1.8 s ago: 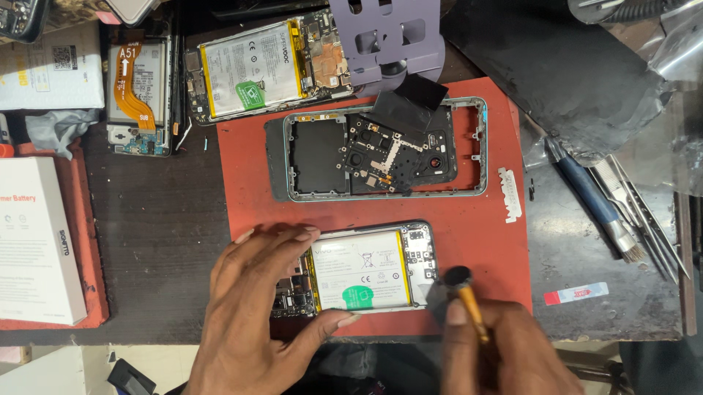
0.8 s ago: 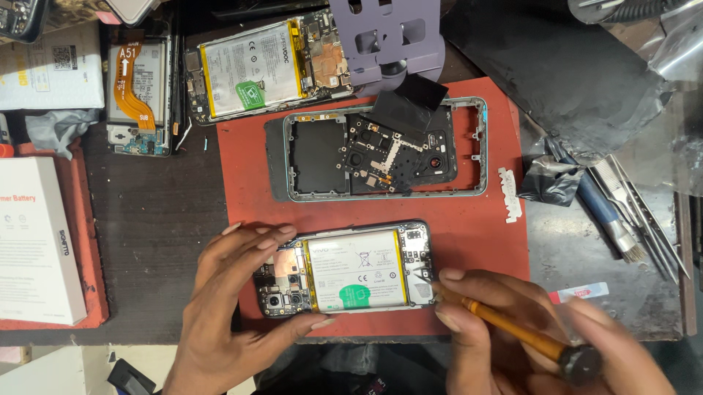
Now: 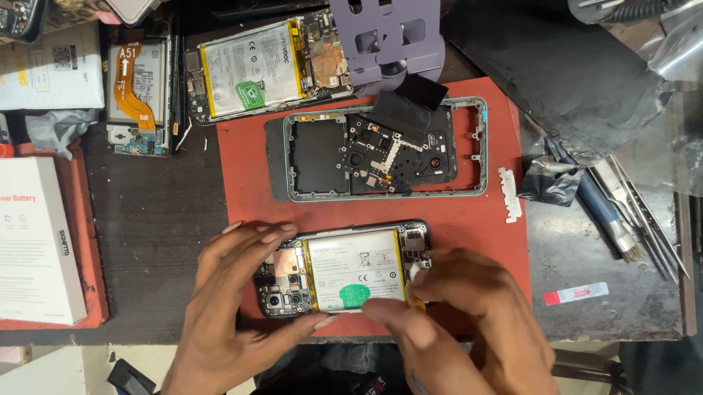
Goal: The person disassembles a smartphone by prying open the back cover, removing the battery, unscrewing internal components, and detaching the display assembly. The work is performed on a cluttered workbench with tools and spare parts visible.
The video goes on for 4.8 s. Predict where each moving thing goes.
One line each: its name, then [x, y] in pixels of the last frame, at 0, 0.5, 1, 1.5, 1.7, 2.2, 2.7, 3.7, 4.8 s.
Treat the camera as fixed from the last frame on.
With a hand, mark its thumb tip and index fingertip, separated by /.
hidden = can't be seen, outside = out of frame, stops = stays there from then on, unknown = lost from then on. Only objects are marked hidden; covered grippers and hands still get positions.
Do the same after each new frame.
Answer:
orange precision screwdriver: [418, 305] [422, 305] [458, 311] [462, 307] [456, 304] [507, 290] [500, 296] [433, 290] [472, 290]
left hand: [321, 320]/[276, 233] [385, 316]/[379, 266] [398, 287]/[405, 253] [405, 282]/[400, 261] [395, 302]/[391, 260] [412, 282]/[401, 268] [297, 229]/[283, 227] [224, 202]/[216, 190] [391, 267]/[405, 243]
right hand: [385, 307]/[397, 304] [399, 299]/[417, 291] [412, 305]/[479, 279] [430, 293]/[474, 278] [422, 302]/[484, 293] [465, 282]/[563, 262] [468, 280]/[569, 276] [428, 281]/[440, 252] [421, 289]/[470, 269]

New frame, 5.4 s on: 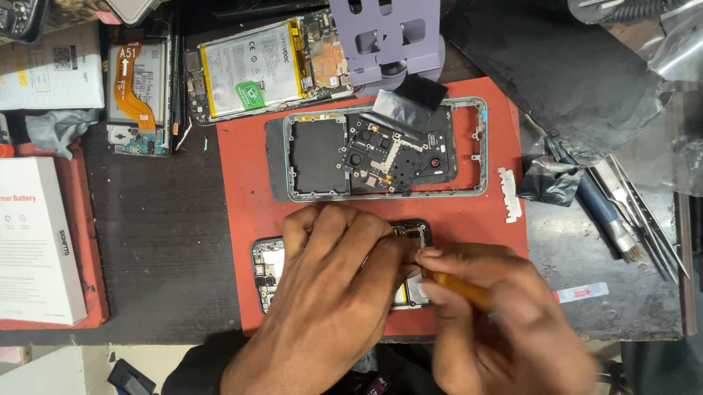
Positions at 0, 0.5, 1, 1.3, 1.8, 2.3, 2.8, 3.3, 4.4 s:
orange precision screwdriver: [467, 290] [537, 255] [493, 264] [532, 278] [543, 279] [457, 270] [437, 258] [402, 235] [493, 248]
phone loudspeaker cover module: [417, 269] [417, 269] [417, 269] [417, 269] [417, 269] [417, 269] [422, 263] hidden [456, 252]
left hand: [399, 263]/[400, 244] [411, 264]/[404, 248] [239, 218]/[217, 209] [236, 197]/[220, 193] [254, 195]/[238, 188] [230, 237]/[209, 222] [313, 326]/[275, 246] [313, 330]/[274, 243] [310, 325]/[270, 245]
right hand: [446, 276]/[467, 268] [485, 253]/[626, 238] [449, 264]/[570, 244] [484, 260]/[596, 250] [514, 274]/[608, 254] [433, 269]/[453, 230] [419, 268]/[444, 234] [413, 252]/[440, 243] [471, 256]/[480, 225]

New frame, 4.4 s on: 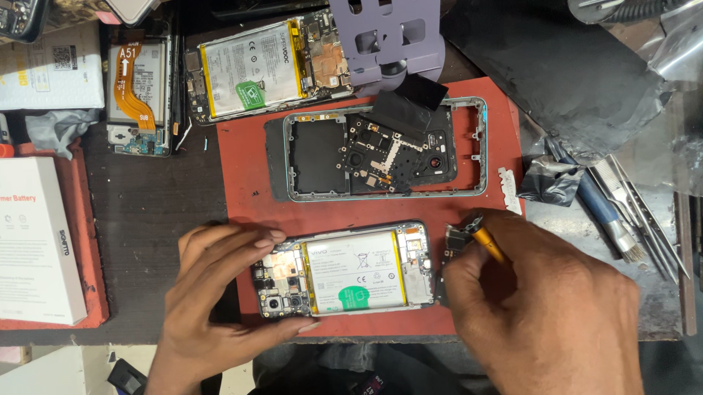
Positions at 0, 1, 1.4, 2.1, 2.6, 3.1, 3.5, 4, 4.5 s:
opened Vivo smartphone with white battery: [343, 271] [337, 273] [338, 274] [262, 240] [262, 231] stops
orange precision screwdriver: [491, 247] [518, 277] [532, 234] [537, 225] stops
phone loudspeaker cover module: [454, 250] [498, 278] [501, 256] stops
left hand: [308, 324]/[268, 244] [302, 325]/[257, 234] [283, 335]/[245, 239] [170, 313]/[195, 157] [132, 324]/[182, 133] [83, 329]/[184, 147] [74, 311]/[183, 150] [71, 304]/[181, 148] [69, 304]/[179, 154]
right hand: [469, 255]/[478, 223] [480, 303]/[499, 234] [528, 254]/[535, 178] [382, 272]/[379, 250] [371, 285]/[374, 267] [371, 298]/[374, 276] [370, 307]/[370, 283] [371, 283]/[376, 273] [377, 291]/[383, 275]

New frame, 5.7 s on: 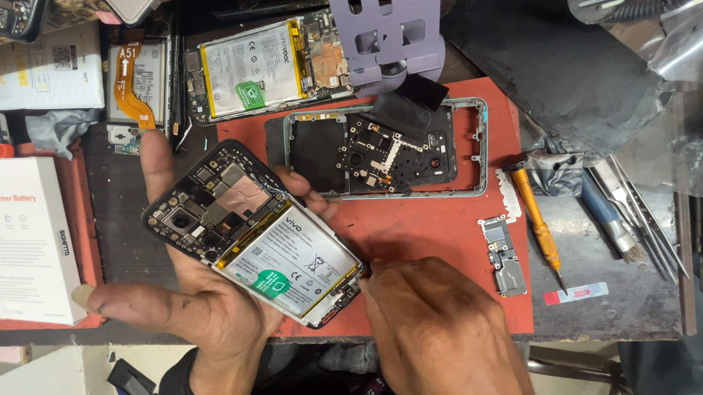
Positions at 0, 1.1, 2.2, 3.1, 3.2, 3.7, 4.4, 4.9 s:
opened Vivo smartphone with white battery: [257, 234] [254, 238] [251, 257] [238, 253] [232, 231] [227, 223] [216, 256] [218, 254]
half razor blade: [509, 195] [509, 195] [509, 195] [504, 173] [507, 173] [480, 198] [426, 249] [426, 249]
left hand: [72, 325]/[162, 160] [83, 342]/[160, 172] [193, 293]/[203, 188] [368, 284]/[146, 191] [354, 272]/[126, 185] [334, 258]/[114, 201] [303, 259]/[124, 236] [288, 276]/[126, 265]
right hand: [381, 296]/[382, 281] [360, 308]/[368, 278] [383, 290]/[379, 259] [512, 196]/[525, 199] [507, 197]/[529, 206] [488, 220]/[495, 200] [302, 328]/[292, 276] [285, 321]/[286, 282]

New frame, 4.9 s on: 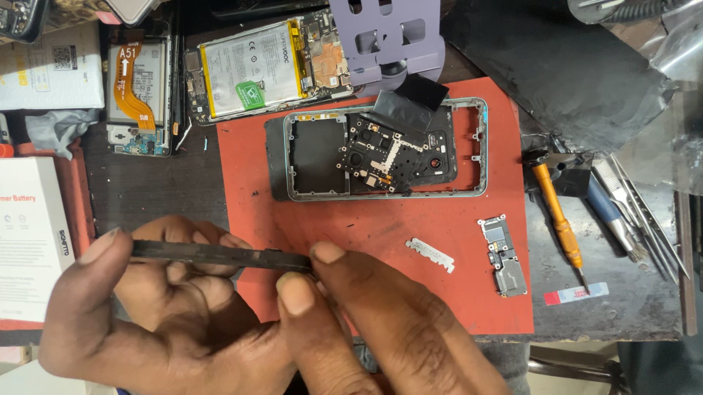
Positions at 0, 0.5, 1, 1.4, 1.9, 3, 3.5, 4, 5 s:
opened Vivo smartphone with white battery: [220, 257] [224, 263] [235, 263] [231, 265] [236, 282] [229, 261] [233, 221] [223, 206] [228, 245]
half razor blade: [431, 255] [431, 255] [431, 255] [431, 255] [431, 255] [404, 259] [370, 251] [259, 227] hidden
left hand: [290, 279]/[127, 267] [293, 286]/[127, 256] [261, 283]/[162, 252] [239, 288]/[177, 262] [216, 279]/[201, 265] [319, 258]/[157, 202] [327, 239]/[142, 190] [309, 237]/[168, 197] [263, 244]/[163, 219]
right hand: [287, 324]/[288, 285] [287, 304]/[319, 266] [303, 310]/[303, 285] [301, 306]/[307, 277] [314, 324]/[319, 299] [424, 271]/[425, 256] [439, 292]/[414, 252] [284, 257]/[279, 223] [280, 290]/[276, 263]

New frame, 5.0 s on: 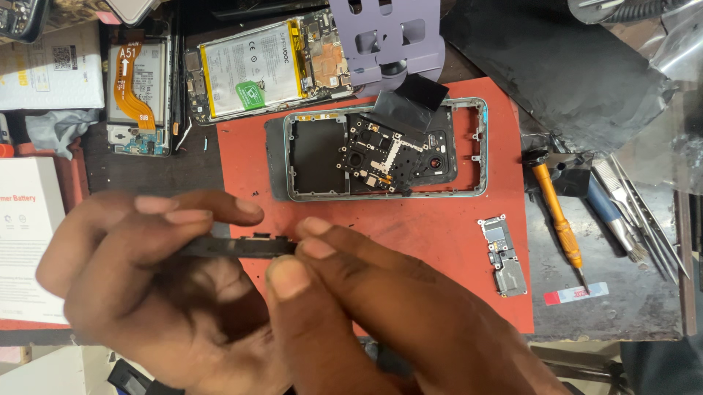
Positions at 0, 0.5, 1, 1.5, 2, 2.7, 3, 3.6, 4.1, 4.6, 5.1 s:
opened Vivo smartphone with white battery: [233, 248] [233, 255] [216, 241] [188, 239] [185, 245] [183, 258] [186, 259] [189, 260] [189, 265] [183, 264] [189, 272]
half razor blade: hidden hidden hidden [263, 263] [263, 272] [262, 284] [261, 289] [261, 293] [265, 295] [248, 310] [259, 319]
left hand: [267, 247]/[168, 223] [250, 255]/[189, 238] [316, 236]/[175, 229] [317, 262]/[207, 255] [310, 263]/[226, 248] [297, 266]/[225, 267] [260, 278]/[210, 280] [271, 261]/[234, 283] [277, 255]/[245, 280] [248, 233]/[152, 229] [307, 280]/[219, 301]
right hand: [286, 294]/[282, 266] [297, 324]/[293, 288] [308, 334]/[275, 273] [291, 288]/[285, 253] [307, 280]/[268, 258] [277, 343]/[267, 276] [282, 352]/[281, 285] [264, 352]/[278, 305] [305, 290]/[299, 285] [254, 333]/[271, 300] [268, 301]/[271, 292]

